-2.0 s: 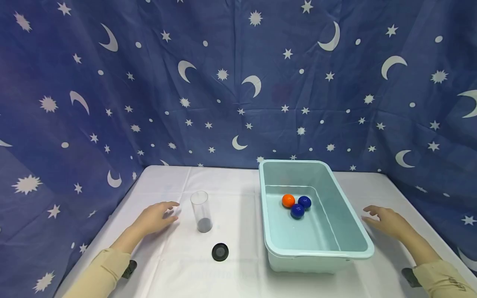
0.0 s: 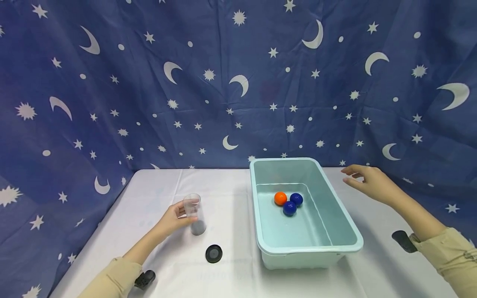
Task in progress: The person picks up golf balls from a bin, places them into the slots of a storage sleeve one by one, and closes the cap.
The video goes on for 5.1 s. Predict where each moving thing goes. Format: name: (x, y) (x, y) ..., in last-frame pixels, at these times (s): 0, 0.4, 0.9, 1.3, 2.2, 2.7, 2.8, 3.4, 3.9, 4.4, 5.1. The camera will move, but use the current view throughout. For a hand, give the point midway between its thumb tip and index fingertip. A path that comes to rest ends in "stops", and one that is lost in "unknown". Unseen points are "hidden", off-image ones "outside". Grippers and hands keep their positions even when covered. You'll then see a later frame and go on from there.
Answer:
clear plastic storage sleeve: (195, 214) (196, 214) (197, 212) (200, 208) (210, 202) (212, 203) (212, 202) (215, 201) (215, 201) (215, 199) (218, 195)
blue golf ball: (289, 209) (289, 209) (289, 209) (289, 209) (289, 209) (289, 209) (289, 209) (289, 209) (287, 209) (285, 204) (280, 189)
left hand: (198, 209) (200, 209) (202, 206) (206, 203) (217, 197) (220, 198) (220, 197) (221, 197) (221, 196) (221, 194) (222, 190)
right hand: (342, 177) (332, 170) (311, 171) (293, 171) (281, 189) (284, 201) (284, 203) (286, 207) (286, 209) (282, 204) (278, 189)

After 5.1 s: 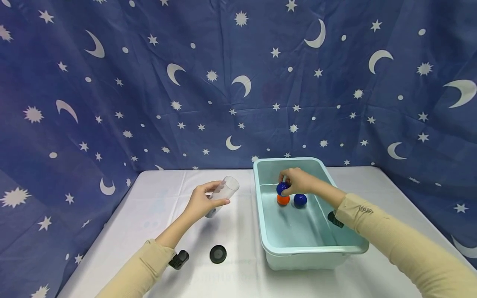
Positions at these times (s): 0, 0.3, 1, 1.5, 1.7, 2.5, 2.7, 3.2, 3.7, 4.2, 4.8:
clear plastic storage sleeve: (221, 195) (223, 192) (227, 193) (231, 194) (231, 194) (229, 199) stops
blue golf ball: (283, 189) (279, 182) (265, 177) (251, 181) (249, 182) (218, 213) stops
left hand: (226, 190) (226, 186) (232, 188) (235, 190) (236, 191) (234, 193) (234, 193) stops
right hand: (281, 189) (278, 182) (264, 177) (250, 180) (247, 181) (258, 177) (264, 178) (269, 182) (273, 185) (276, 189) (280, 195)

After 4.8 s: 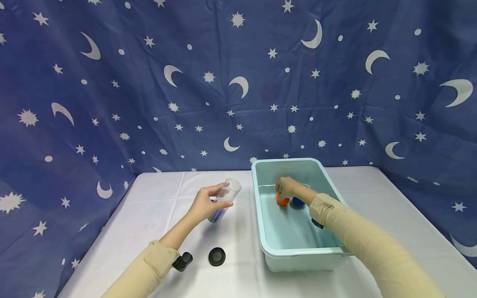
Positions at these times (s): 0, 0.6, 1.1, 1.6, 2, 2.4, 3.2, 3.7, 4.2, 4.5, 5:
clear plastic storage sleeve: (224, 199) (224, 201) (224, 201) (224, 200) (226, 200) (228, 199) (232, 199) (235, 197) (235, 200) stops
blue golf ball: (216, 214) (216, 217) (216, 217) (216, 216) (218, 216) (220, 214) stops
orange golf ball: (282, 199) (279, 200) (279, 194) (277, 188) (274, 184) (270, 177) (256, 178) (248, 182) (233, 200) stops
left hand: (229, 193) (230, 194) (230, 195) (230, 193) (232, 193) (234, 193) (238, 191) (240, 191) (242, 194) (241, 193) (238, 193)
right hand: (279, 196) (276, 199) (278, 194) (276, 188) (274, 183) (270, 176) (256, 175) (248, 180) (259, 175) (264, 175) (270, 179)

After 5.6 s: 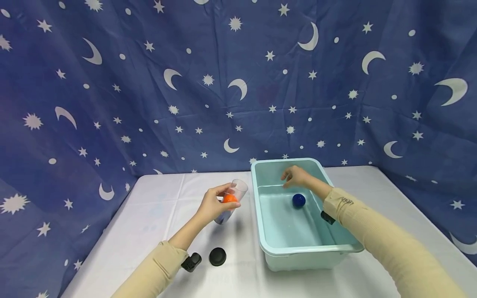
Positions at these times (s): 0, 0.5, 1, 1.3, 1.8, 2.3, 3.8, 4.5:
blue golf ball: (299, 200) (299, 200) (299, 200) (296, 198) (293, 193) (285, 183) (253, 173) (239, 188)
right hand: (282, 184) (290, 191) (294, 200) (293, 197) (288, 192) (282, 183) (253, 171) (248, 177)

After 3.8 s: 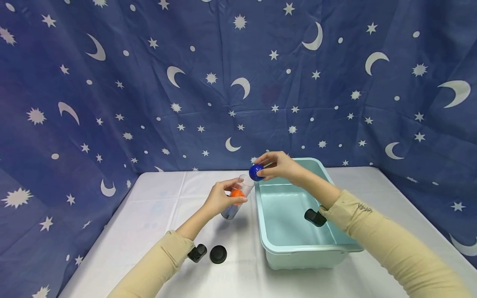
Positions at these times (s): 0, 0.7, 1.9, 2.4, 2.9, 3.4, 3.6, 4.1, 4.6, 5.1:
clear plastic storage sleeve: (237, 197) (237, 198) (199, 208) (193, 211) stops
black round cap: (218, 254) (218, 254) (218, 254) (218, 254) (218, 254) (218, 253) (218, 254) (218, 254) (211, 248) (195, 251)
blue golf ball: (230, 211) (229, 211) (198, 220) (194, 222) stops
orange golf ball: (236, 197) (235, 198) (199, 209) (194, 212) stops
blue golf ball: (256, 172) (242, 186) (199, 197) (191, 200) stops
left hand: (245, 189) (243, 191) (200, 199) (192, 201) stops
right hand: (256, 170) (251, 176) (226, 241) (209, 267) (207, 257) (214, 253) (213, 255) (217, 257) (210, 251) (195, 250)

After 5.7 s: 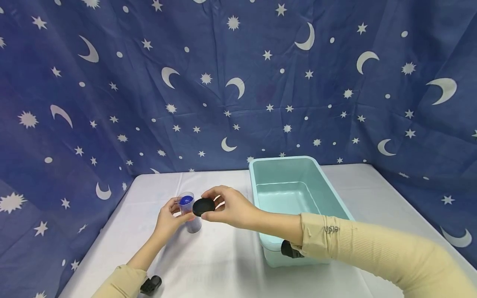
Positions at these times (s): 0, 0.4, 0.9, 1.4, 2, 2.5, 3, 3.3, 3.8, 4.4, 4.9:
black round cap: (203, 207) (205, 190) (199, 183) (193, 189) (187, 193) (184, 196) stops
right hand: (203, 208) (203, 193) (198, 185) (194, 193) (187, 196) (181, 199) (181, 202) (182, 201) (182, 203) (185, 197) (199, 199)

